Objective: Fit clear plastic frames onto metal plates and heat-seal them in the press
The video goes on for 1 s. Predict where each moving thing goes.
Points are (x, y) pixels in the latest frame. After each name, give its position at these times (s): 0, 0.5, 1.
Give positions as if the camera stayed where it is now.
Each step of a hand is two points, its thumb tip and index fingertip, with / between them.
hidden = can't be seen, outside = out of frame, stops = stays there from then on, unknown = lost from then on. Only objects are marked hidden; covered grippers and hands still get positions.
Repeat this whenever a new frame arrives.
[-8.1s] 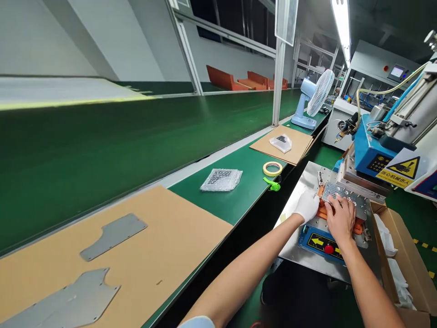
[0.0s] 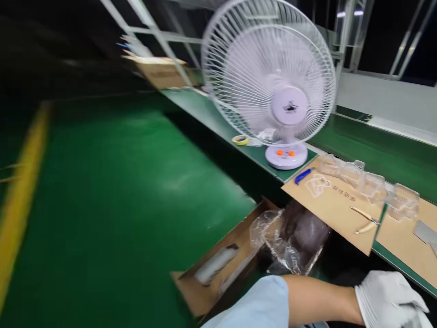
left hand: (416, 319)/(422, 311) outside outside

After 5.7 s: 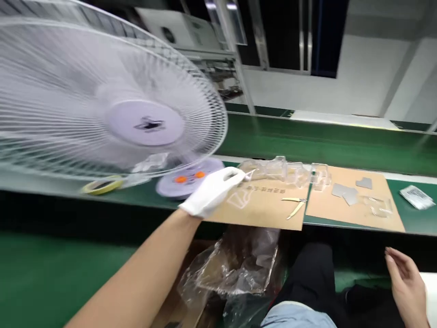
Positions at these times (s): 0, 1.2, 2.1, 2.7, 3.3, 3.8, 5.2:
thin translucent plastic frame: hidden (394, 250) (433, 265) (432, 267) (428, 263) outside (399, 251)
right hand: (385, 255)/(386, 250) (415, 249)/(408, 256) outside outside outside outside (422, 251)/(403, 248)

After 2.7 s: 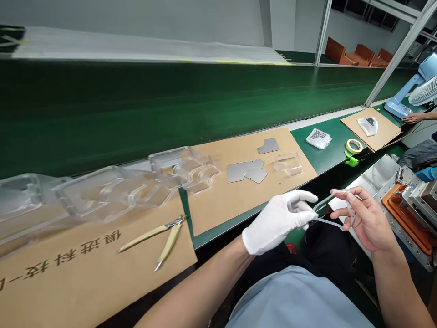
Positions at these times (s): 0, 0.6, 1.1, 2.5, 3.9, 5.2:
small clear plastic housing: (287, 165) (287, 165) (287, 165) (287, 165) (287, 165) (297, 167)
thin translucent plastic frame: (333, 210) (331, 208) (341, 199) (313, 203) (309, 189) (320, 189)
left hand: (319, 215)/(316, 202) (314, 210)/(313, 199) (293, 188)/(294, 184) (315, 200)/(316, 205) (297, 188)/(296, 186) (287, 169)/(294, 172)
right hand: (347, 195)/(345, 197) (346, 192)/(346, 196) (346, 195)/(344, 198) (328, 193)/(317, 194) (317, 179)/(316, 181) (328, 183)/(327, 183)

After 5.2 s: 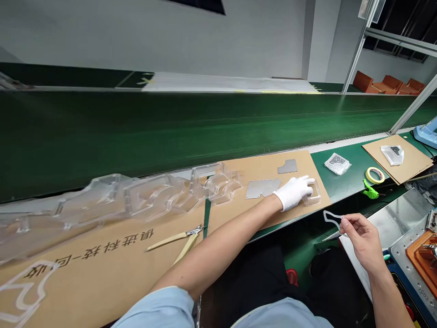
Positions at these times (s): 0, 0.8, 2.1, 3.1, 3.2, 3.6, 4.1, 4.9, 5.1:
thin translucent plastic frame: (333, 225) (311, 197) (307, 190) stops
left hand: (301, 193)/(308, 197) (305, 197)/(307, 201) (300, 185)/(301, 186) (299, 184)/(302, 185) (299, 184)/(302, 185) (300, 184)/(302, 184) (299, 181)/(301, 181) (293, 182)/(296, 184) (293, 179)/(295, 184)
right hand: (342, 221)/(340, 219) (322, 196)/(322, 198) (313, 181)/(315, 185) (314, 191)/(316, 186) (314, 192)/(316, 187) (315, 189)/(317, 186) (312, 181)/(311, 180) (303, 179)/(307, 183) (301, 179)/(305, 184)

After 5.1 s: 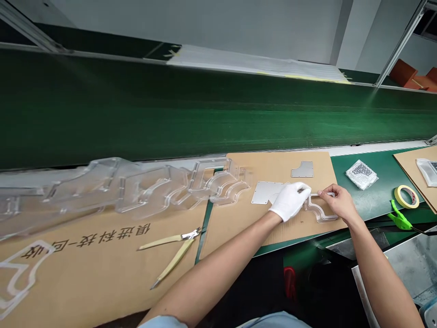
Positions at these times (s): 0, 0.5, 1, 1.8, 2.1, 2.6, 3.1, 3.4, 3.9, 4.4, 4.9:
grey notched metal plate: (264, 192) (264, 192) (264, 192) (264, 192) (264, 192) (264, 192) (262, 195) (260, 197) (259, 201) (298, 251) outside
left hand: (310, 190)/(311, 195) (313, 198)/(313, 193) (317, 201)/(316, 192) (323, 206)/(323, 189) (322, 197)/(322, 190) (302, 186)/(305, 186) (287, 205)/(287, 185) (288, 192)/(285, 181) (279, 198)/(281, 192) (289, 226)/(287, 221) (338, 292)/(335, 276)
right hand: (318, 191)/(323, 196) (321, 201)/(325, 189) (323, 207)/(329, 189) (333, 212)/(337, 199) (334, 208)/(337, 200) (345, 214)/(344, 207) (345, 285)/(341, 267) (349, 297)/(343, 278) (347, 303)/(342, 283) (324, 309)/(329, 265) outside/(372, 279)

